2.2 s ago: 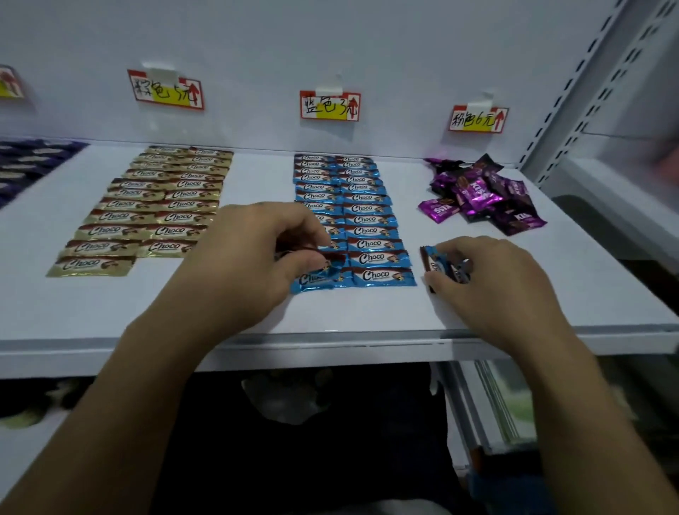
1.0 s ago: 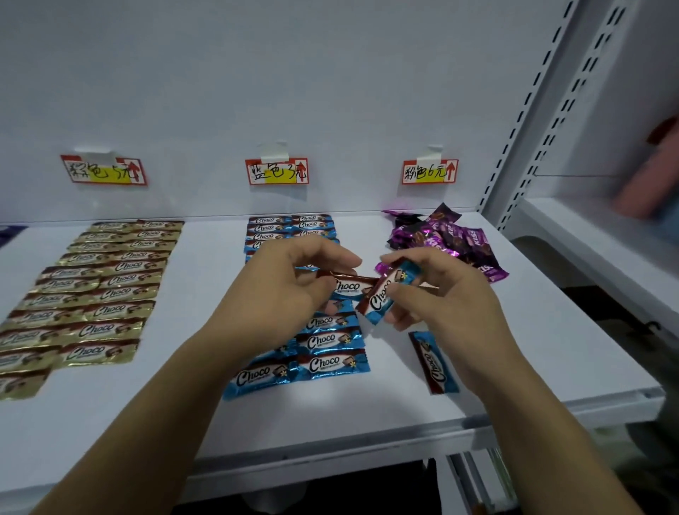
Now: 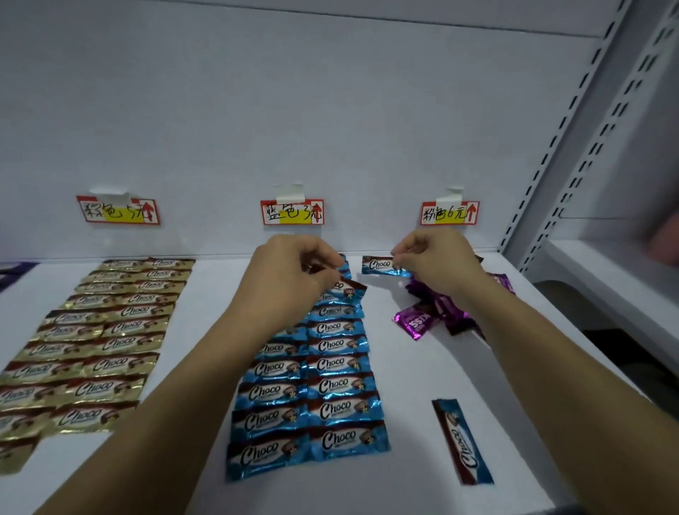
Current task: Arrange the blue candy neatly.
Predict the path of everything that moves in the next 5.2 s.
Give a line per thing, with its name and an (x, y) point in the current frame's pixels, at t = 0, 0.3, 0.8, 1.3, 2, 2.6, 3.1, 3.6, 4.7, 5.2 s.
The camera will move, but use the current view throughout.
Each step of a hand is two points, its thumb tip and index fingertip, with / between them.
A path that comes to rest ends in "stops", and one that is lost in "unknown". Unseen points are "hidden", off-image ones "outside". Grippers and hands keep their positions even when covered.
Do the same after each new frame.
blue Choco candy bar: (386, 265) (375, 253) (362, 253) hidden hidden hidden (362, 254) stops
blue Choco candy bar: (343, 289) (339, 283) (344, 279) (342, 254) (367, 255) (357, 257) (362, 262) stops
blue Choco candy bar: (463, 441) (463, 441) (463, 441) (463, 441) (463, 441) (463, 441) (463, 441) (455, 421) (372, 265) (363, 276)
left hand: (341, 267)/(348, 261) (337, 261)/(348, 257) (343, 265)/(346, 260) (336, 247)/(337, 240) (326, 267)/(326, 263) (332, 274)/(331, 268) (393, 328)/(390, 324) (455, 452)/(433, 437) (514, 455)/(483, 420) (465, 419)/(443, 400)
right hand: (392, 257)/(393, 255) (385, 239)/(382, 242) (362, 261)/(361, 266) (354, 245)/(352, 240) (378, 235)/(376, 236) (368, 265)/(350, 252) (404, 358)/(374, 308) (448, 454)/(420, 372) (371, 261)/(371, 260) (376, 268)/(358, 268)

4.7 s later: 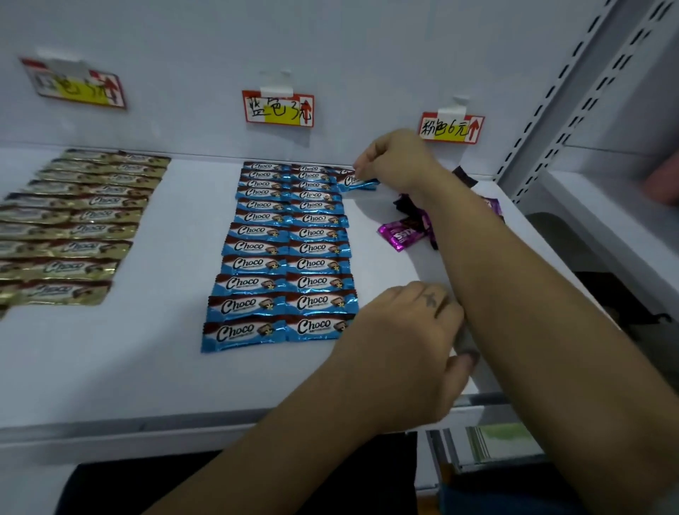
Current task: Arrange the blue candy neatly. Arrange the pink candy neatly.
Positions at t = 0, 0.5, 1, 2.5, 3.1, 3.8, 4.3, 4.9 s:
blue Choco candy bar: (358, 181) (348, 192) (358, 194) (362, 187) stops
pink KISS candy packet: hidden hidden hidden hidden (427, 181) (436, 184) (448, 163) (462, 168)
pile of pink KISS candy packets: (430, 216) (430, 216) (430, 216) (476, 227) (456, 240) (460, 251) stops
left hand: (473, 352)/(450, 325) (432, 322)/(414, 308) (435, 322)/(415, 308) (476, 203)/(460, 181) (462, 190)/(429, 159) (442, 197)/(423, 211) (439, 200)/(425, 186) (433, 182)/(431, 179)
right hand: (358, 176)/(357, 174) (362, 183)/(343, 184) (359, 195)/(342, 188) (478, 183)/(466, 168) (449, 187)/(430, 172) (436, 190)/(435, 156) (449, 164)/(446, 144) (474, 156)/(471, 154)

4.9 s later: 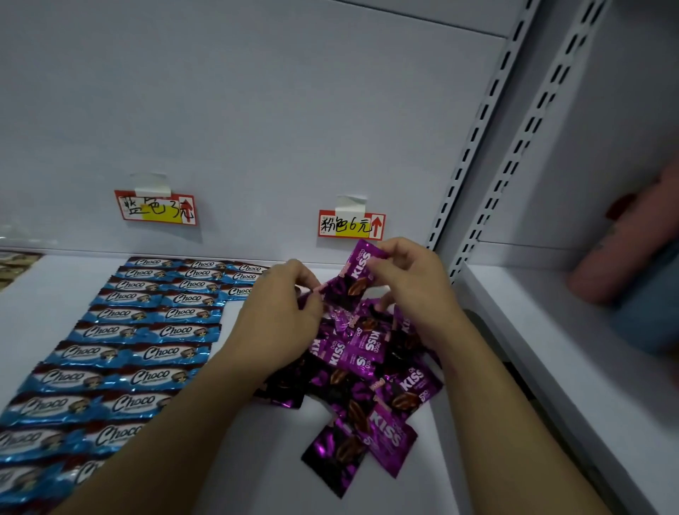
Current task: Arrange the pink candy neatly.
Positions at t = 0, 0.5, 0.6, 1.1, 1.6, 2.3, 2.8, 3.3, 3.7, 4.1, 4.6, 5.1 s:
pink KISS candy packet: (355, 273) (368, 263) (355, 260) (353, 251) (336, 259) (358, 240) (370, 275) (373, 280) (383, 277) (385, 271) (379, 270) (376, 272)
pink KISS candy packet: (312, 301) (304, 269) (300, 268) (297, 258) (293, 257) (302, 251) (311, 287) (323, 277) (350, 287) (340, 271) (331, 270) (331, 270)
left hand: (322, 288)/(319, 285) (294, 268)/(301, 251) (295, 270)/(292, 247) (286, 258)/(286, 246) (298, 259)/(310, 257) (295, 264)/(300, 240) (302, 281)/(295, 263) (310, 266)/(302, 244) (339, 290)/(329, 285) (355, 293)/(334, 287) (355, 295)/(342, 269) (344, 298)/(350, 276)
right hand: (367, 259)/(363, 258) (382, 243)/(381, 257) (370, 259)/(368, 239) (368, 269)/(365, 244) (363, 265)/(356, 255) (374, 247)/(380, 235) (383, 274)/(383, 253) (391, 273)/(394, 252) (360, 298)/(362, 303) (367, 285)/(370, 287) (353, 286)/(359, 272) (380, 276)/(369, 264)

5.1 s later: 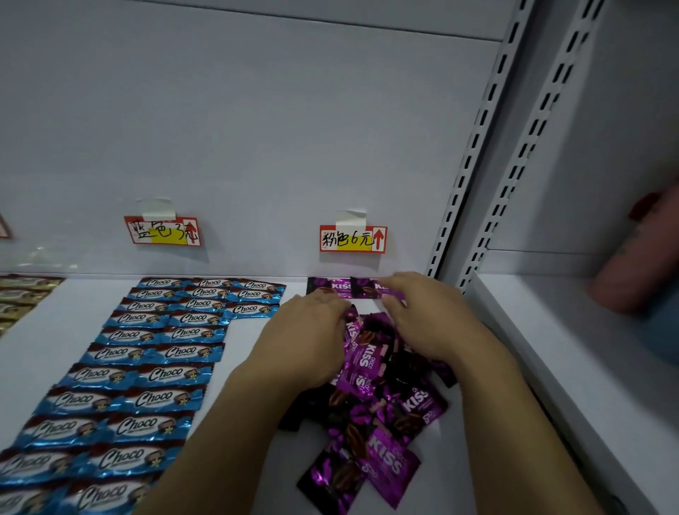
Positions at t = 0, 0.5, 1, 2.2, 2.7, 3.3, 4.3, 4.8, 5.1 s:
pink KISS candy packet: hidden (344, 329) (331, 339) (344, 251) (327, 244) (319, 264) (340, 298) (336, 292) (316, 305)
pink KISS candy packet: hidden (379, 323) (381, 327) (398, 266) (395, 257) (385, 259) (396, 294) (380, 281) (382, 266)
left hand: (346, 313)/(354, 289) (334, 329)/(349, 307) (334, 338)/(331, 321) (335, 250)/(338, 253) (320, 257)/(304, 230) (306, 248)/(325, 250) (311, 277)/(322, 269) (320, 252)/(317, 244) (315, 253)/(307, 261)
right hand: (383, 289)/(373, 276) (381, 328)/(370, 299) (372, 334)/(373, 315) (419, 246)/(408, 251) (415, 252)/(408, 235) (406, 253)/(394, 240) (408, 283)/(406, 276) (385, 268)/(383, 266) (399, 251)/(396, 251)

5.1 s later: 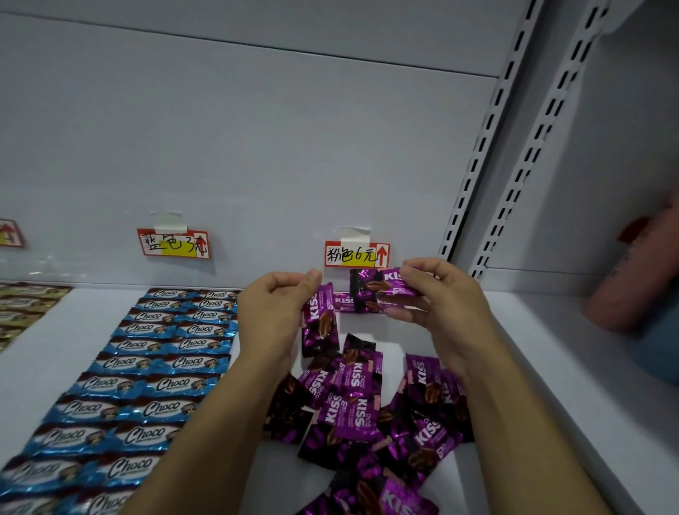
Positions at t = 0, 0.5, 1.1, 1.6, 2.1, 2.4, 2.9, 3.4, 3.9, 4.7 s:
pink KISS candy packet: (319, 321) (346, 326) (348, 319) (345, 315) (342, 319) (332, 319) stops
pink KISS candy packet: (383, 284) (363, 295) (381, 329) (374, 317) (375, 319) stops
pink KISS candy packet: hidden hidden hidden hidden hidden (321, 371) (333, 377) (333, 365) (338, 341) (339, 340)
pink KISS candy packet: hidden hidden hidden hidden hidden (357, 358) (365, 357) (386, 329) (377, 335) (380, 339)
left hand: (319, 270)/(311, 278) (326, 270)/(364, 288) (345, 297)/(348, 286) (346, 329)/(347, 312) (344, 331)/(348, 309) (313, 358)/(330, 314) (345, 383)/(345, 345) (336, 327)/(343, 324) (333, 329)/(336, 310) (334, 319)/(337, 304)
right hand: (399, 270)/(397, 269) (374, 286)/(383, 276) (392, 307)/(394, 299) (379, 339)/(366, 330) (382, 336)/(364, 315) (354, 370)/(353, 325) (367, 353)/(378, 342) (393, 322)/(404, 325) (374, 331)/(374, 314) (378, 344)/(368, 320)

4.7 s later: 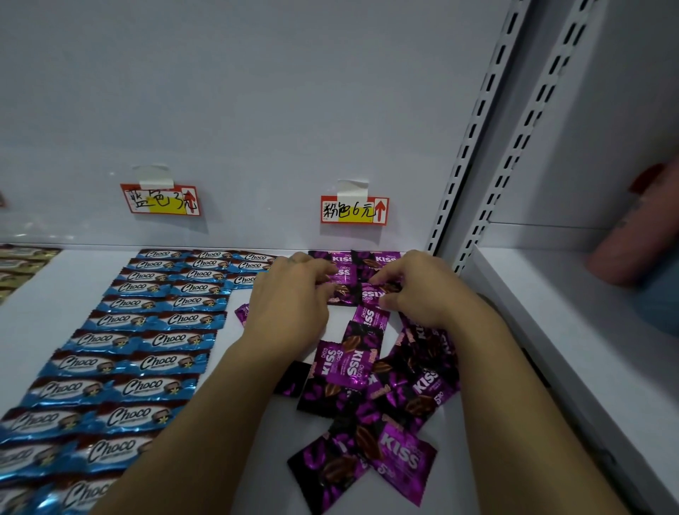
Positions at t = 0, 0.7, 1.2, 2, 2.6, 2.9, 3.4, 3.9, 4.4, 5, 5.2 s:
pink KISS candy packet: hidden hidden hidden hidden (340, 363) (344, 373) (334, 362) (329, 309) (331, 306) (340, 318) (340, 316)
pink KISS candy packet: hidden hidden hidden (369, 357) (378, 350) (392, 341) (405, 323) (406, 290) (409, 299) (390, 316) (389, 313)
pile of pink KISS candy packets: (371, 393) (371, 393) (361, 391) (358, 440) (354, 453) stops
left hand: (333, 275)/(335, 260) (294, 260)/(305, 240) (281, 331)/(305, 308) (311, 371)/(325, 342) (361, 382)/(340, 319) (346, 354)/(337, 338) (350, 340)/(328, 329) (309, 297)/(305, 281) (319, 296)/(316, 287) (334, 318)/(344, 299) (339, 326)/(343, 307)
right hand: (378, 300)/(367, 277) (380, 287)/(373, 260) (353, 338)/(342, 318) (378, 347)/(378, 323) (380, 377)/(390, 326) (401, 364)/(399, 319) (406, 329)/(412, 321) (409, 292)/(420, 299) (427, 297)/(431, 291) (400, 320)/(389, 299) (388, 321)/(377, 304)

